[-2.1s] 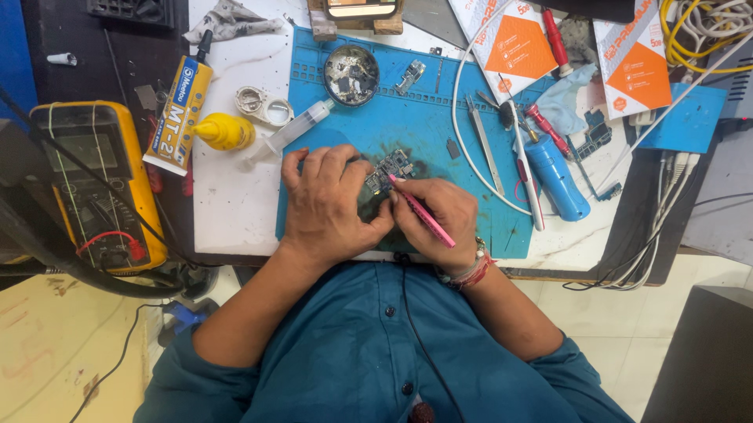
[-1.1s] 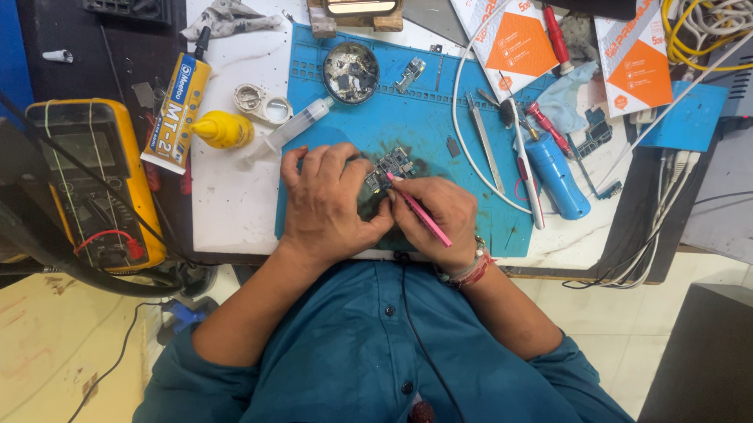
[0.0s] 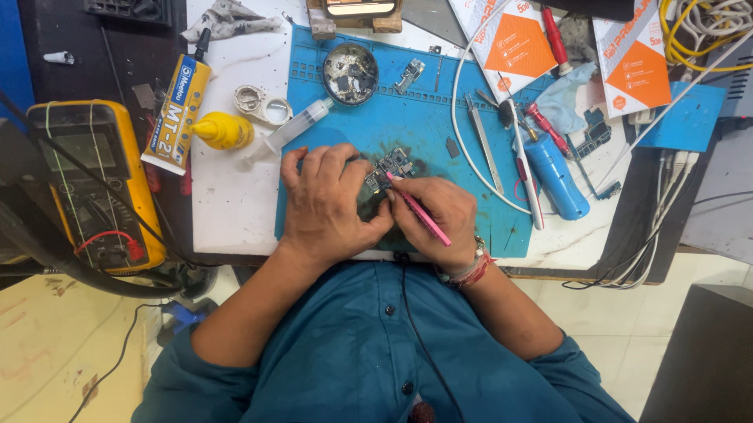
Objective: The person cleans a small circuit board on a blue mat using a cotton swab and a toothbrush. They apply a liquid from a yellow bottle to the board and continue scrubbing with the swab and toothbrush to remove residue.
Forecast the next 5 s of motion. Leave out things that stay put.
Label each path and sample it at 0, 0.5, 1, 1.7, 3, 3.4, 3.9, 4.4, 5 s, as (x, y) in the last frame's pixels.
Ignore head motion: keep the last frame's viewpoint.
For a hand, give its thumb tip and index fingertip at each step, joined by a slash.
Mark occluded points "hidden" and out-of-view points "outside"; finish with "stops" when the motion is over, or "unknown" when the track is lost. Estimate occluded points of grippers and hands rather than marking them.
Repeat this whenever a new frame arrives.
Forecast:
pink-handled precision knife: (416, 208) (418, 209) (417, 209) (431, 204) (443, 203) (437, 202) (433, 202) (438, 204) (446, 201)
left hand: (388, 200)/(367, 169) (389, 200)/(368, 169) (388, 201)/(367, 168) (387, 202)/(368, 168) (384, 212)/(380, 159) (390, 198)/(383, 144) (388, 196)/(384, 141) (391, 194)/(384, 145) (383, 187)/(373, 145)
right hand: (393, 196)/(396, 182) (393, 196)/(396, 182) (392, 196)/(396, 182) (404, 187)/(408, 178) (415, 181)/(418, 174) (411, 184)/(416, 175) (408, 185)/(411, 174) (412, 184)/(417, 175) (419, 179)/(424, 172)

